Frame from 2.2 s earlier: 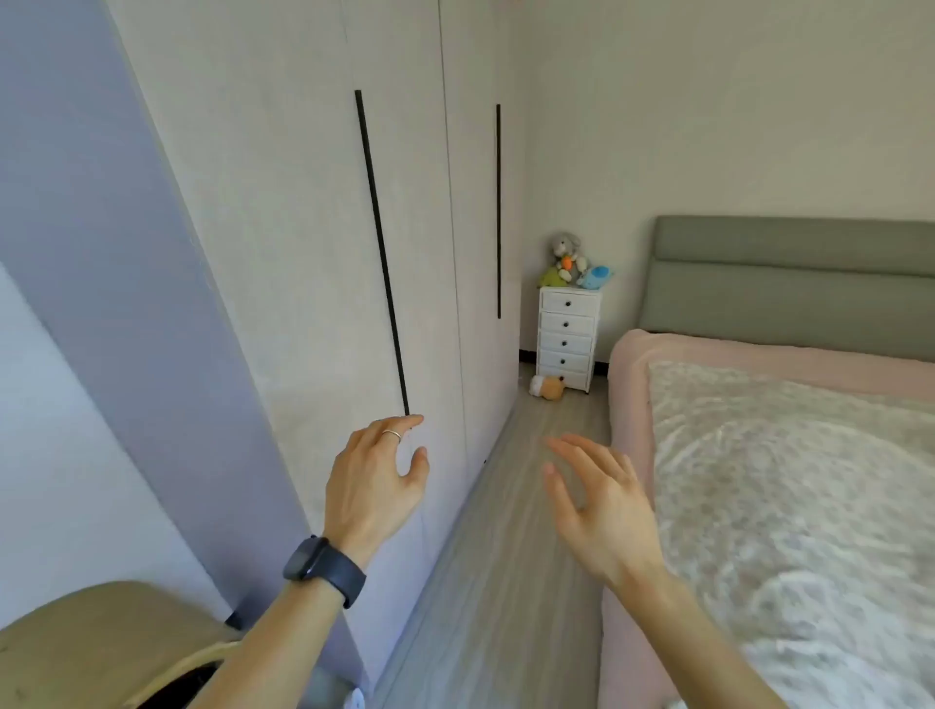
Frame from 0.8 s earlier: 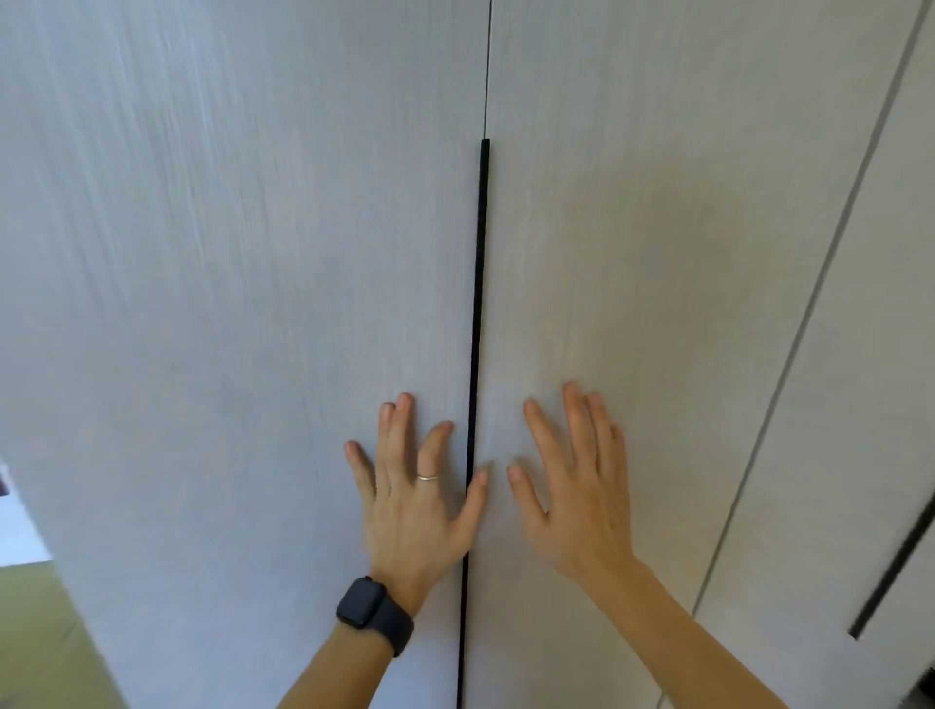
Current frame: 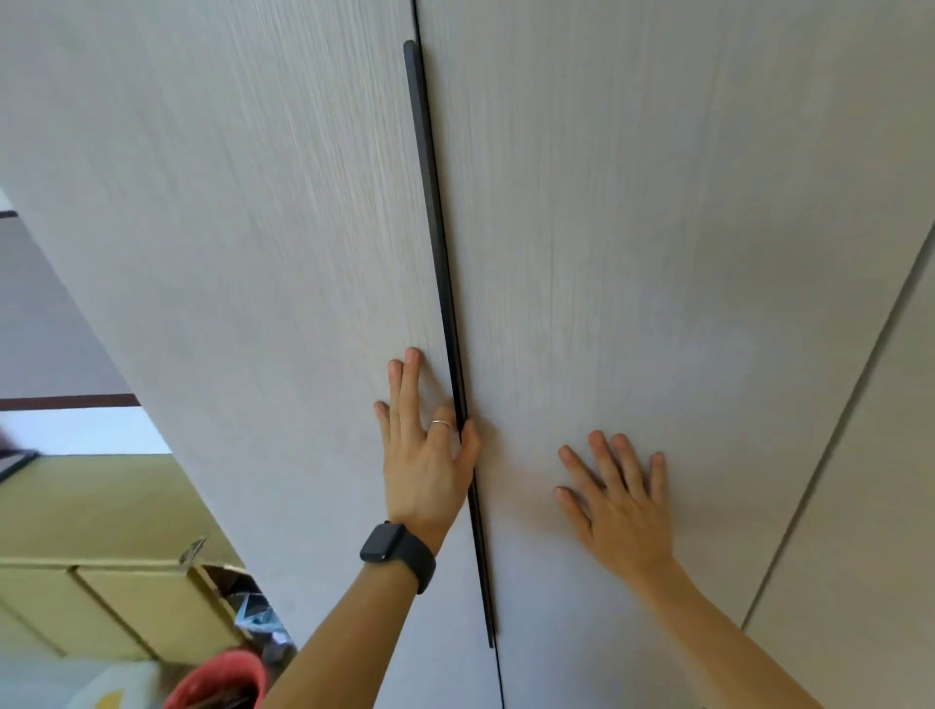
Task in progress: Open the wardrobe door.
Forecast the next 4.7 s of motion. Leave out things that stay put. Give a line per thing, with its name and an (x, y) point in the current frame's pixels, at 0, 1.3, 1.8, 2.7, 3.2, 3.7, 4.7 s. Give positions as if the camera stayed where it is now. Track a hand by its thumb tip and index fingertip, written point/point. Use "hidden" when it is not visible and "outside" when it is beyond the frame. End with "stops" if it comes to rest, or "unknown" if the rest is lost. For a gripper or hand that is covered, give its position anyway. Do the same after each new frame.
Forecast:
wardrobe door with black handle: (270, 292) outside outside outside stops
plain wardrobe door without handle: (657, 322) (657, 322) (657, 322) (657, 322) (657, 322) (686, 159) (876, 535)
left hand: (469, 422)/(458, 441) outside outside (279, 562)/(272, 502) (471, 339)/(449, 309) (464, 321)/(467, 330) (660, 703)/(713, 628)
right hand: (563, 486)/(569, 440) outside outside (385, 564)/(377, 502) (552, 313)/(574, 237) (551, 319)/(581, 241) outside

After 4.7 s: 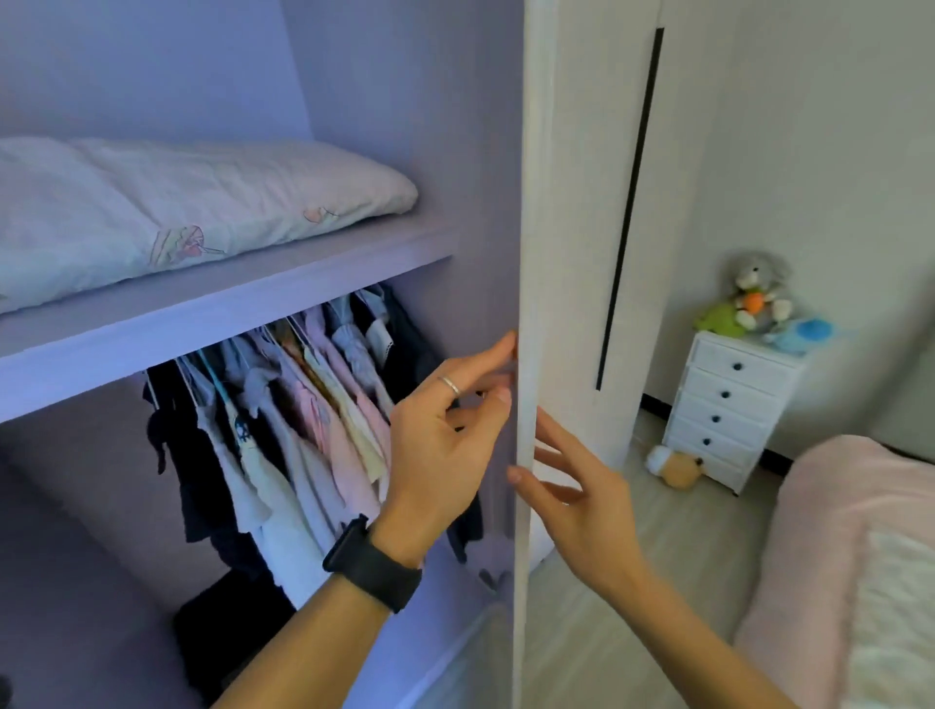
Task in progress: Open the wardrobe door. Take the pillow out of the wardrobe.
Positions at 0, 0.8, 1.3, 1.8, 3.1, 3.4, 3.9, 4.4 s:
plain wardrobe door without handle: (533, 322) (601, 243) (609, 238) (512, 203) stops
pale pink pillow with bow: (161, 205) (161, 205) (161, 205) (161, 205) (133, 165) (183, 166) (319, 235) (268, 301)
left hand: (499, 391)/(505, 334) (657, 420)/(694, 324) (617, 415)/(643, 350) (401, 428)/(384, 386) (136, 258)/(150, 217) (130, 286)/(128, 237) (181, 294)/(53, 307) (117, 353)/outside
right hand: (513, 476)/(528, 408) (710, 395)/(732, 357) (708, 425)/(723, 391) (460, 434)/(454, 416) (340, 221)/(320, 189) (346, 242)/(321, 209) (339, 404)/(315, 359) (227, 199)/(245, 145)

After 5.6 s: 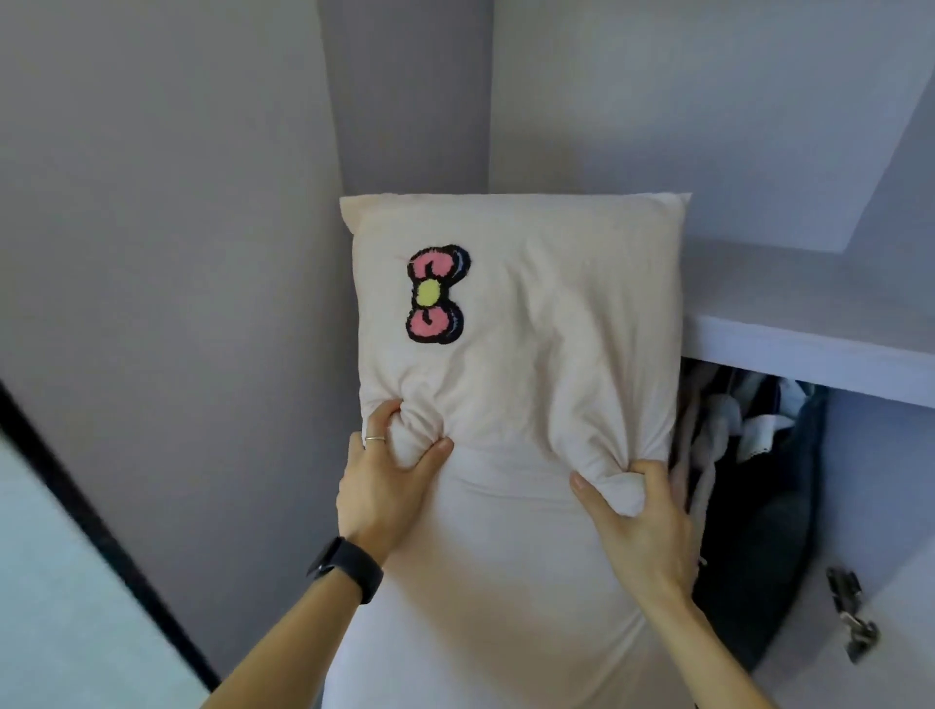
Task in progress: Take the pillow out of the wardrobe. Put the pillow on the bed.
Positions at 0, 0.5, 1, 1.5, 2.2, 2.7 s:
pale pink pillow with bow: (514, 468) outside outside outside outside hidden
left hand: (451, 436)/(402, 402) outside outside outside unknown
right hand: (576, 480)/(619, 484) outside outside outside outside unknown

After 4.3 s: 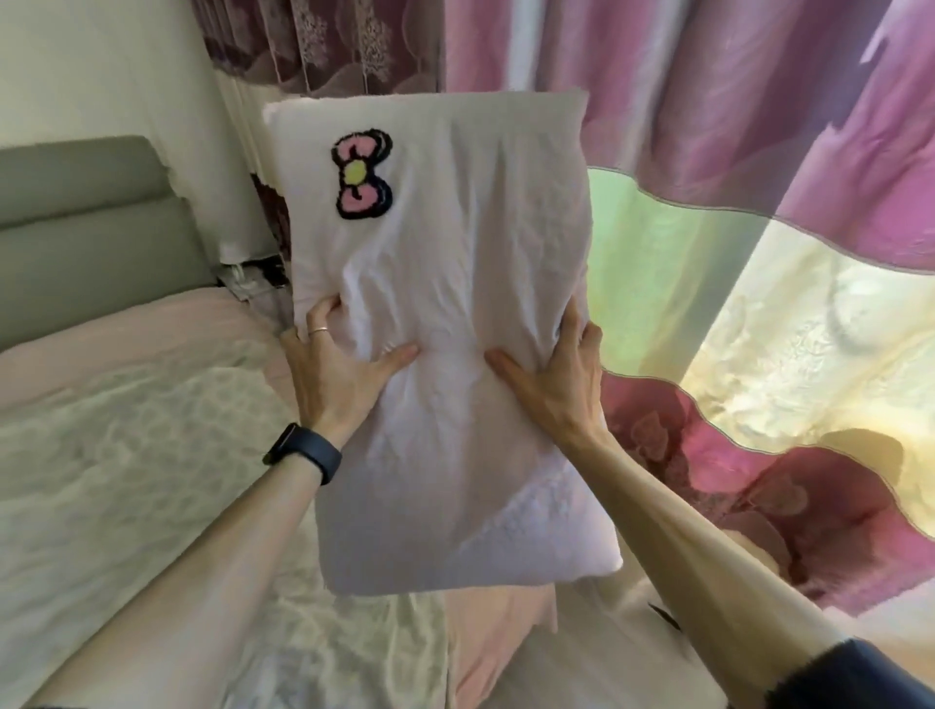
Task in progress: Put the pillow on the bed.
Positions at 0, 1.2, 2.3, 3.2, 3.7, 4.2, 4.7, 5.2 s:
pale pink pillow with bow: (453, 351) (439, 332) (241, 237) (157, 260) (113, 273) (106, 314) (107, 317) (115, 306)
left hand: (421, 344)/(339, 294) (401, 327)/(348, 343) (205, 231)/(174, 252) (124, 264)/(110, 293) (91, 282)/(85, 305) (98, 322)/(90, 339) (105, 327)/(96, 343) (150, 311)/(134, 325)
right hand: (489, 351)/(564, 293) (451, 306)/(453, 284) (240, 214)/(240, 201) (141, 239)/(145, 249) (86, 261)/(75, 258) (102, 303)/(93, 299) (104, 304)/(93, 298) (143, 300)/(126, 300)

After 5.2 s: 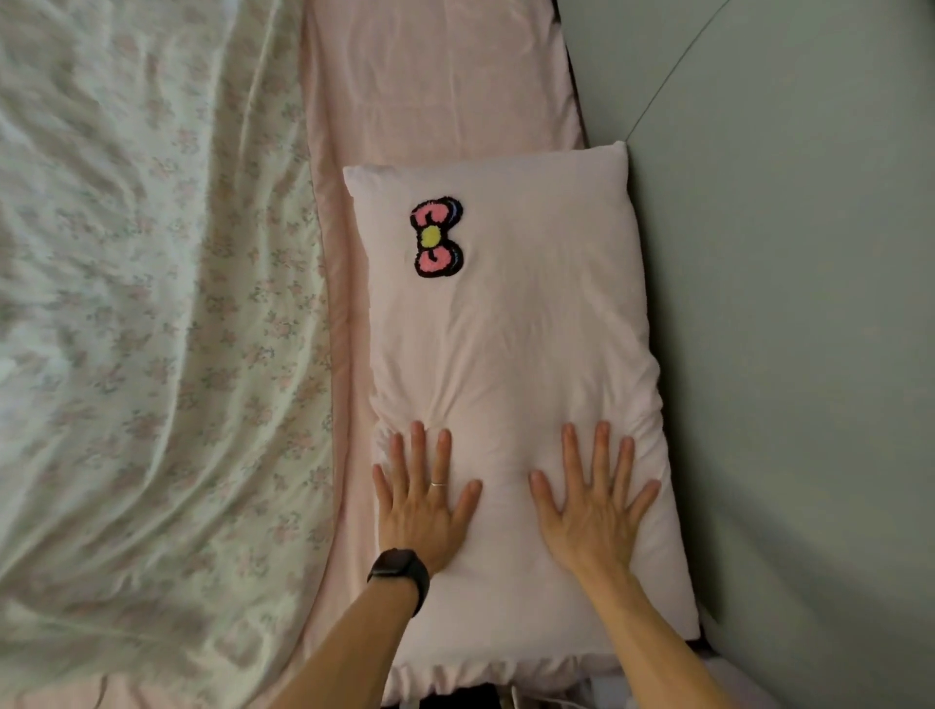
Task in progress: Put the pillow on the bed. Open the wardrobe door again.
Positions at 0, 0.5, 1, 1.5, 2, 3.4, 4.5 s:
left hand: (473, 482)/(437, 431) (474, 573)/(434, 493) (135, 636)/(149, 562) unknown
right hand: (539, 475)/(576, 429) (548, 543)/(604, 498) (259, 599)/(281, 514) unknown

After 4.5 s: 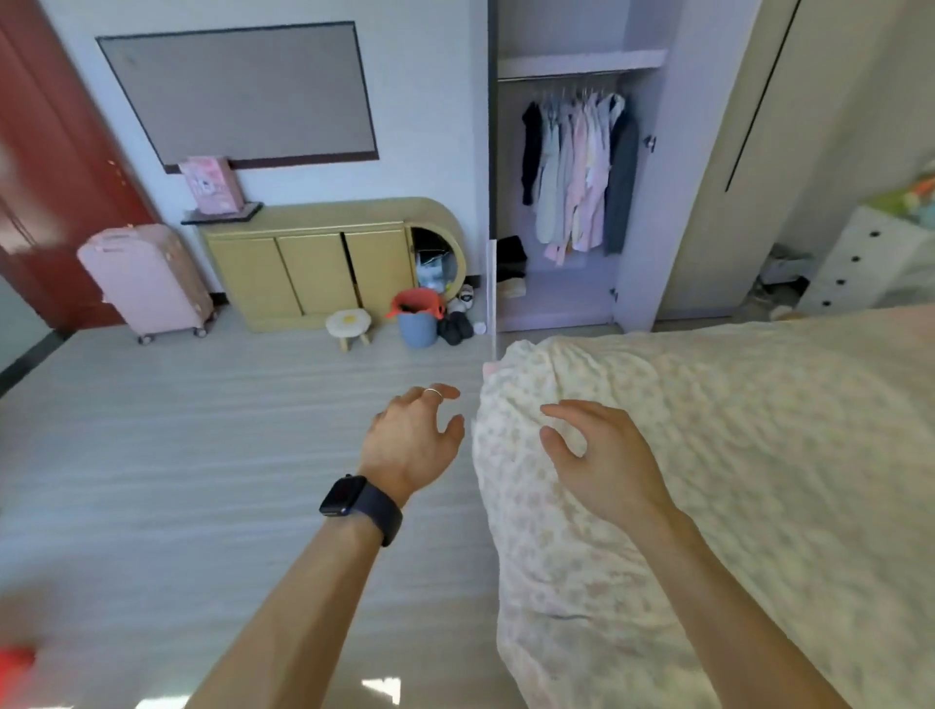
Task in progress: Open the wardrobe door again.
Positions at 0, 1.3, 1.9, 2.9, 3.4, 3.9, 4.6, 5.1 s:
wardrobe door with black handle: (730, 146) (730, 146) (730, 146) (730, 146) (730, 146) (730, 146) (711, 30) (711, 39)
left hand: (457, 416)/(453, 392) (472, 199)/(478, 198) (555, 178)/(564, 179) (739, 158)/(748, 159) (805, 138)/(811, 138) (778, 79)/(777, 69) (782, 39)/(775, 39) (782, 48)/(779, 52)
right hand: (545, 429)/(539, 412) (509, 212)/(515, 209) (572, 187)/(580, 187) (744, 163)/(751, 165) (827, 139)/(831, 140) (798, 96)/(801, 92) (787, 44)/(798, 23) (790, 43)/(800, 22)

